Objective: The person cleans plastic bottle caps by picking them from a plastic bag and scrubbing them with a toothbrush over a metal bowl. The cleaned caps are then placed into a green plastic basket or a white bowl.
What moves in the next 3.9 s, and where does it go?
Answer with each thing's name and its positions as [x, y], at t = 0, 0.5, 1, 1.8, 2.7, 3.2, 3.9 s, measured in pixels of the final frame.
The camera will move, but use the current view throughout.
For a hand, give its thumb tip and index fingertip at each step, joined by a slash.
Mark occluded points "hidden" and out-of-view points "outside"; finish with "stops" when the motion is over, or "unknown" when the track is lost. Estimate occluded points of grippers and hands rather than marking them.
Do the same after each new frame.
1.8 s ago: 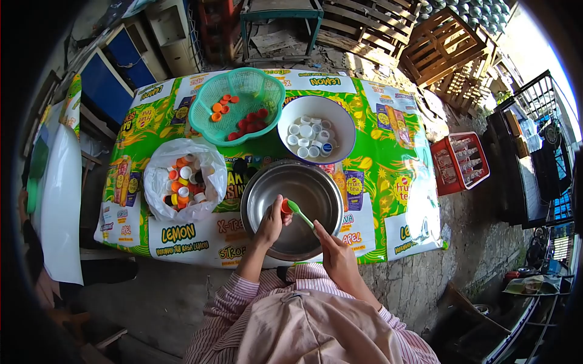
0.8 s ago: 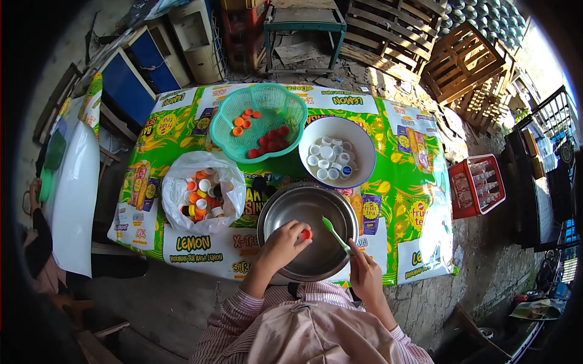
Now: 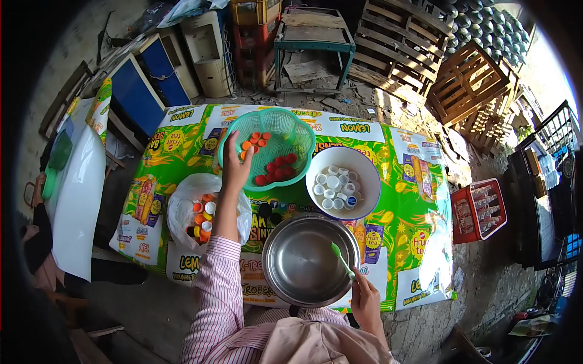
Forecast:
green toothbrush: [343, 262] [331, 266] [335, 267] [350, 263] [352, 266] [328, 266] [329, 265]
left hand: [251, 148]/[236, 131] [212, 229]/[211, 225] [218, 228]/[216, 224] [317, 266]/[317, 259] [322, 262]/[334, 234] [312, 263]/[297, 226] [309, 262]/[283, 225]
right hand: [354, 287]/[355, 268] [346, 288]/[343, 270] [350, 288]/[348, 271] [364, 288]/[362, 270] [363, 291]/[364, 273] [342, 291]/[341, 271] [339, 288]/[341, 269]

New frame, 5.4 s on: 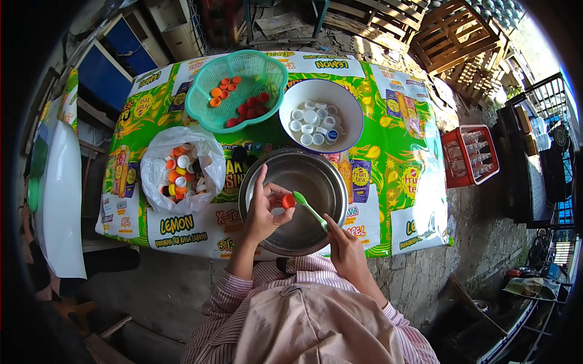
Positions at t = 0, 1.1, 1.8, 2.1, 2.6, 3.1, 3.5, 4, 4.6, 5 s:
green toothbrush: [312, 210] [315, 208] [319, 206] [329, 205] [332, 208] [321, 220] [323, 209] [322, 207] [313, 210] [325, 212]
red-orange bottle cap: [288, 201] [291, 202] [296, 204] [292, 203] [304, 206] [293, 218] [257, 147] hidden hidden hidden
left hand: [293, 209]/[263, 165] [297, 209]/[265, 160] [297, 211]/[261, 162] [296, 211]/[261, 161] [309, 215]/[310, 199] [297, 226]/[298, 211] [264, 155]/[255, 144] [182, 121]/[174, 116] [192, 184]/[189, 180] [185, 189]/[181, 188]
right hand: [329, 237]/[325, 214] [329, 237]/[327, 213] [336, 236]/[334, 209] [345, 230]/[343, 211] [351, 237]/[348, 215] [345, 240]/[336, 218] [343, 233]/[337, 218] [343, 230]/[334, 209] [336, 232]/[326, 212] [346, 236]/[339, 217]

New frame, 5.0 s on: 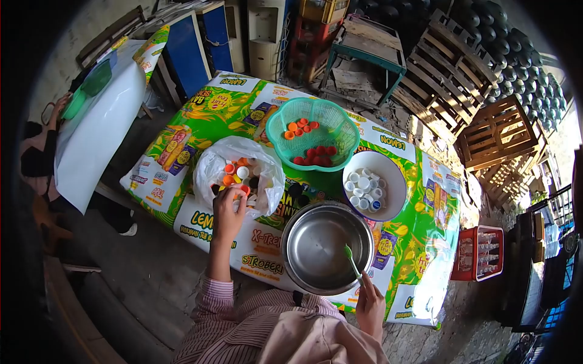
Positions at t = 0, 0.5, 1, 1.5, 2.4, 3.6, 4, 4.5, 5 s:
green toothbrush: [353, 265] [369, 265] [373, 267] [367, 256] [347, 254] [343, 250] [345, 252] [345, 255] [339, 257]
red-orange bottle cap: [244, 189] [340, 252] [338, 250] [343, 240] [334, 247] [334, 243] [331, 239] stops
left hand: [244, 197]/[241, 195] [335, 256]/[355, 225] [333, 252]/[354, 222] [337, 238]/[341, 239] [331, 249]/[336, 239] [329, 240]/[338, 231] [324, 236]/[337, 232] [325, 240]/[331, 233] [322, 234]/[331, 239]
right hand: [362, 290]/[364, 272] [373, 291]/[377, 274] [375, 292]/[382, 276] [367, 283]/[376, 264] [356, 282]/[361, 259] [346, 281]/[353, 257] [349, 282]/[357, 258] [348, 283]/[356, 260] [345, 285]/[351, 262]

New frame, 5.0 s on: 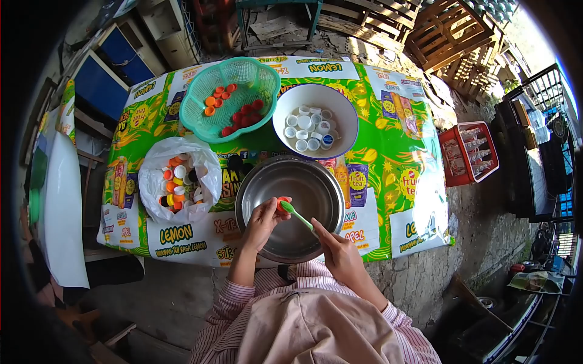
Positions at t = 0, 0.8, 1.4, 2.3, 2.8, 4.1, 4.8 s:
green toothbrush: [301, 217] [300, 218] [304, 213] [312, 212] [325, 216] [313, 216] [314, 220]
red-orange bottle cap: [283, 204] [282, 203] [282, 208] [281, 210] [288, 220] [235, 83] [235, 83]
left hand: [272, 199]/[287, 199] [270, 201]/[286, 201] [272, 198]/[289, 213] [274, 194]/[276, 222] [288, 229]/[285, 213] [174, 193]/[169, 187] [200, 215]/[182, 200]
right hand: [322, 244]/[315, 219] [324, 244]/[318, 216] [329, 243]/[321, 217] [338, 242]/[329, 215] [342, 241]/[342, 219] [335, 238]/[327, 220] [336, 241]/[328, 222]

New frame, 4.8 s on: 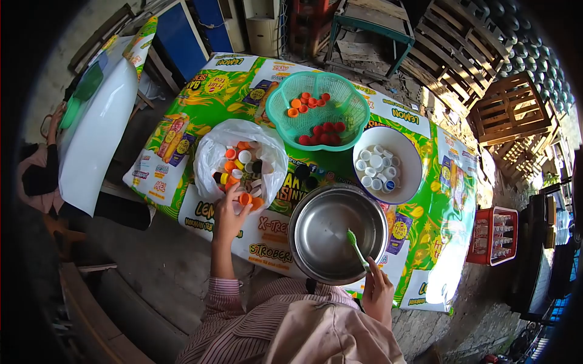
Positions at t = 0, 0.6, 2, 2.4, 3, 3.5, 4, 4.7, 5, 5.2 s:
green toothbrush: [359, 252] [381, 253] [374, 253] [364, 250] [362, 249] [360, 247] [363, 243] [352, 249] [352, 252] [366, 249]
orange bottle cap: [245, 199] [349, 234] [350, 235] [349, 236] [351, 233] [356, 229] [352, 228] [346, 230] [341, 232] [343, 227]
left hand: [251, 206]/[240, 185] [345, 242]/[355, 229] [348, 244]/[354, 199] [346, 243]/[342, 195] [346, 241]/[336, 191] [347, 232]/[355, 209] [344, 229]/[357, 220] [338, 212]/[350, 232] [352, 217]/[341, 239] [354, 211]/[340, 234]
right hand: [369, 276]/[371, 258] [385, 279]/[391, 262] [378, 280]/[385, 262] [370, 278]/[376, 260] [365, 277]/[371, 259] [362, 277]/[367, 258] [363, 275]/[371, 256] [358, 279]/[365, 258] [364, 279]/[366, 259] [375, 277]/[379, 257]

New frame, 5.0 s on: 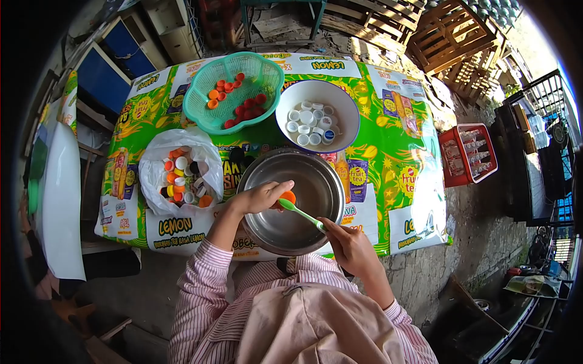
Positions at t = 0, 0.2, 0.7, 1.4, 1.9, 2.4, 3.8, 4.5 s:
green toothbrush: [302, 214] [316, 206] [326, 202] [321, 201] [321, 200] [316, 208] [317, 208] [315, 213]
orange bottle cap: [286, 198] [287, 192] [294, 187] [299, 199] [299, 197] [296, 197] [293, 200] [293, 203]
left hand: [290, 178]/[291, 205] [291, 172]/[288, 201] [295, 187]/[298, 189] [299, 206]/[270, 156] [294, 202]/[300, 193] [290, 200]/[298, 191] [292, 206]/[292, 189] [290, 207]/[291, 190]
right hand: [328, 238]/[321, 216] [339, 232]/[333, 210] [343, 230]/[342, 210] [334, 230]/[333, 209] [334, 231]/[332, 211] [333, 239]/[330, 216] [331, 238]/[329, 215] [328, 245]/[327, 221]

